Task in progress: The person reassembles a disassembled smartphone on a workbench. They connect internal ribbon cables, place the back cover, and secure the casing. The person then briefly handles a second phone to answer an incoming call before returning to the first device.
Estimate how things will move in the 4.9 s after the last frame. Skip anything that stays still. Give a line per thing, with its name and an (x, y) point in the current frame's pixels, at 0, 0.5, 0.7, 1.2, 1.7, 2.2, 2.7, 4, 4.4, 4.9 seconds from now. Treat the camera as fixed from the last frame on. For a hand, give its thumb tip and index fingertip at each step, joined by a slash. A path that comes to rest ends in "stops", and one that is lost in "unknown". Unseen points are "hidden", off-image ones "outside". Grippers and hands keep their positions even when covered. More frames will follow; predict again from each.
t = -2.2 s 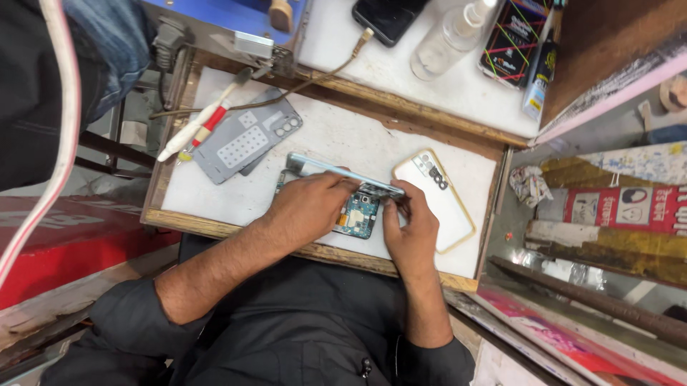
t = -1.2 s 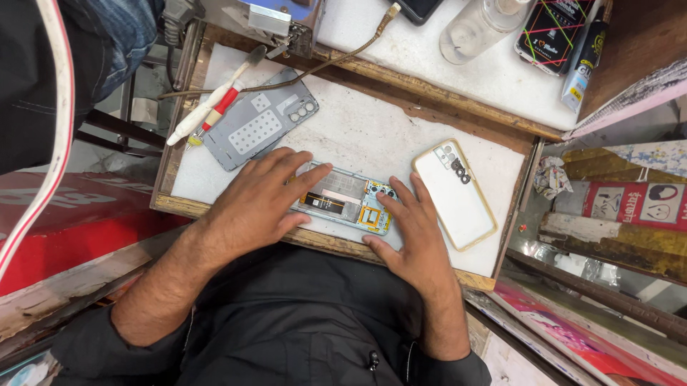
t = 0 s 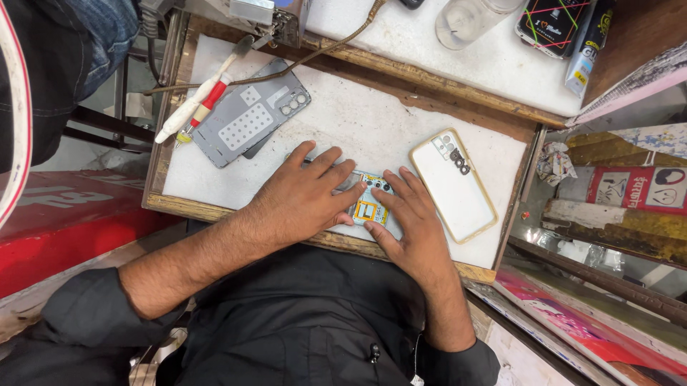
light blue opened smartphone: (348, 197) (344, 204) (344, 205) (350, 198) (350, 199) (359, 185) (362, 168) (320, 174) (309, 183) (310, 199)
left hand: (349, 227)/(361, 184) (341, 238)/(359, 190) (343, 237)/(356, 193) (341, 236)/(359, 190) (356, 232)/(360, 187) (355, 200)/(362, 179) (358, 178)/(361, 161) (295, 172)/(300, 154) (296, 179)/(298, 166) (275, 195)/(291, 179)
right hand: (369, 225)/(376, 191) (369, 229)/(375, 197) (364, 232)/(371, 202) (388, 217)/(391, 180) (372, 234)/(377, 192) (387, 194)/(385, 169) (395, 175)/(387, 159) (345, 182)/(346, 171) (317, 196)/(313, 170) (312, 204)/(309, 185)

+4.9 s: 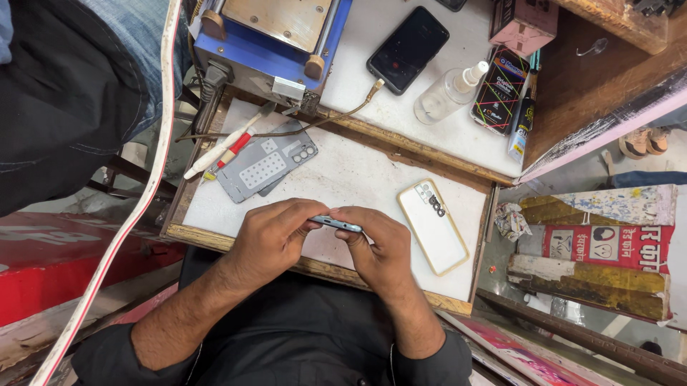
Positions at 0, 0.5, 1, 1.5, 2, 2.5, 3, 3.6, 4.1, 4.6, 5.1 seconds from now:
light blue opened smartphone: (335, 223) (346, 228) (331, 224) (346, 245) (348, 239) (348, 237) (348, 240) (360, 225) (341, 207) stops
clear spray bottle: (448, 94) (448, 94) (448, 94) (466, 79) (480, 65) stops
left hand: (304, 220)/(322, 206) (326, 224)/(336, 199) (318, 224)/(323, 211) (322, 234)/(340, 223) (322, 230)/(344, 218) (324, 229)/(346, 216) (320, 233)/(343, 219) (333, 229)/(352, 212) (326, 207)/(335, 195) (330, 208)/(335, 186) (321, 208)/(321, 195)
right hand: (336, 226)/(336, 211) (352, 233)/(351, 218) (386, 227)/(362, 199) (439, 88)/(499, 52) (435, 86)/(435, 66) (422, 93)/(413, 61) (421, 133)/(421, 104) (372, 240)/(376, 223) (355, 216)/(354, 199) (358, 214)/(355, 202) (362, 221)/(363, 211)

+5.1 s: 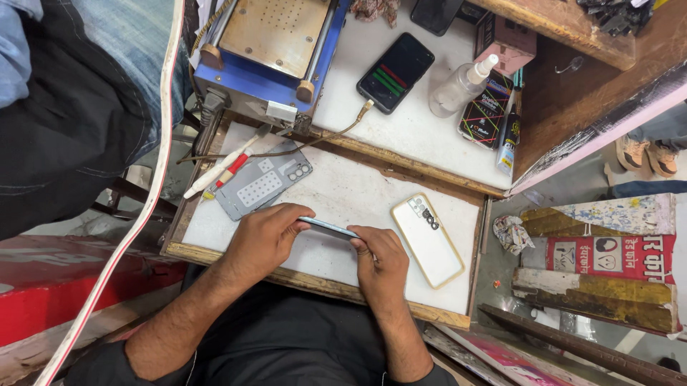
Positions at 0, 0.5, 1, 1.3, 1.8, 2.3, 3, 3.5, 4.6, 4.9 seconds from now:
light blue opened smartphone: (326, 227) (340, 231) (372, 238) (382, 234) (357, 231) (346, 219) (329, 223) (321, 216) (372, 230) (367, 230)
left hand: (310, 225)/(310, 212) (321, 230)/(324, 212) (362, 241)/(369, 226) (370, 235)/(373, 216) (334, 241)/(355, 222) (347, 223)/(358, 210) (305, 224)/(314, 210) (307, 216)/(311, 197) (359, 238)/(360, 212) (353, 234)/(357, 218)
right hand: (351, 237)/(352, 227) (363, 240)/(364, 224) (376, 236)/(381, 227) (386, 237)/(389, 229) (372, 242)/(377, 226) (371, 228)/(374, 218) (352, 235)/(353, 218) (337, 220)/(336, 209) (390, 238)/(378, 221) (379, 234)/(379, 221)

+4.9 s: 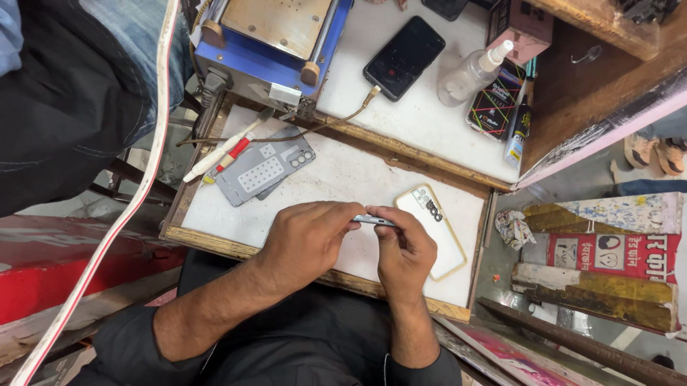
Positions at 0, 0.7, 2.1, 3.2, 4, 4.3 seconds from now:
light blue opened smartphone: (367, 220) (353, 227) (346, 212) (357, 214) (367, 217) (379, 234)
left hand: (353, 223)/(358, 207) (327, 231)/(342, 214) (316, 211)/(315, 196) (343, 214)/(348, 197) (349, 222)/(356, 187) (343, 236)/(359, 217)
right hand: (380, 224)/(381, 211) (381, 236)/(383, 223) (365, 223)/(371, 203) (382, 213)/(369, 205) (402, 219)/(386, 207) (421, 241)/(400, 227)

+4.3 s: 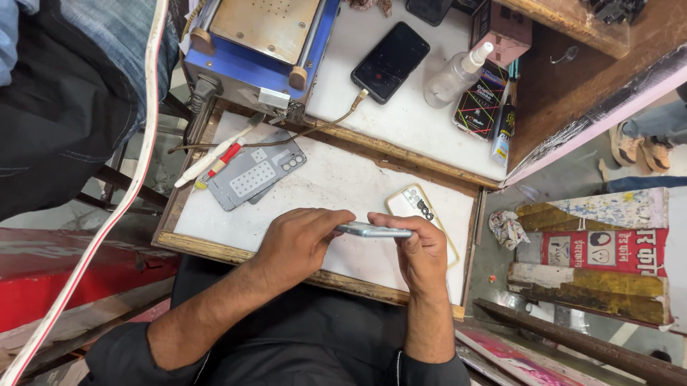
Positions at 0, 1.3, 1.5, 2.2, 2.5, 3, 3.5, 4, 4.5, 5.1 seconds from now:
light blue opened smartphone: (370, 229) (332, 215) (333, 221) stops
black smartphone with charging cable: (391, 62) (391, 62) (391, 62) (389, 69) (346, 161) (286, 212) (321, 217) (331, 223) (304, 238) (276, 283)
white toothbrush: (217, 152) (217, 152) (217, 152) (217, 152) (217, 152) (217, 152) (217, 152) (231, 181) (162, 188) (358, 110)
small red screwdriver: (221, 162) (221, 162) (221, 162) (221, 162) (221, 162) (221, 162) (221, 162) (236, 188) (161, 199) (367, 118)
left hand: (334, 232)/(350, 213) (309, 221)/(322, 204) (331, 216)/(334, 187) (395, 111)/(396, 39) (335, 212)/(314, 159) (254, 259)/(224, 206) (230, 217)/(214, 188) (220, 205)/(211, 191) (132, 222)/(122, 216) (365, 129)/(355, 116)
right hand: (411, 235)/(390, 222) (374, 221)/(371, 215) (370, 221)/(369, 217) (417, 236)/(406, 233) (392, 232)/(382, 195) (319, 223)/(289, 192) (359, 229)/(332, 195) (382, 243)/(336, 208) (309, 278)/(309, 217) (297, 323)/(266, 262)

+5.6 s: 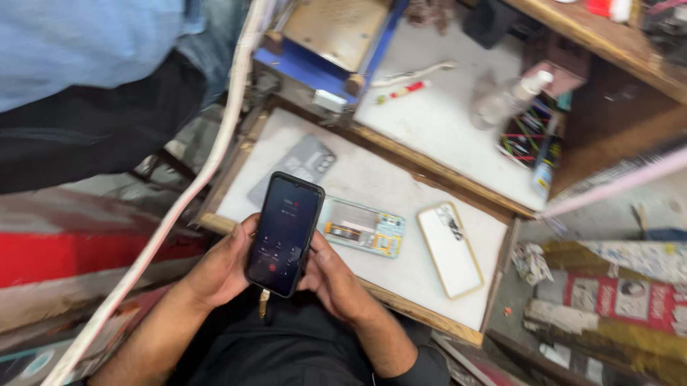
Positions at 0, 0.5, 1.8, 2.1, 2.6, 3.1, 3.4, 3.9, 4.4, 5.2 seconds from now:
black smartphone with charging cable: (284, 234) (177, 162) (221, 150) (217, 151) (202, 152) (205, 151) (220, 156) (212, 151) (216, 153) (213, 148)
left hand: (244, 220)/(293, 211) (197, 210)/(174, 146) (212, 170)/(223, 131) (207, 162)/(223, 127) (206, 153)/(209, 131) (199, 170)/(211, 124) (211, 162)/(222, 133) (204, 155)/(216, 121) (209, 156)/(218, 121) (224, 179)/(216, 118)
right hand: (327, 245)/(291, 218) (460, 240)/(452, 221) (526, 268)/(534, 263) (520, 267)/(530, 258) (517, 265)/(528, 256) (506, 264)/(514, 253) (381, 261)/(394, 222) (380, 265)/(389, 226) (377, 256)/(389, 227) (354, 239)/(364, 208)

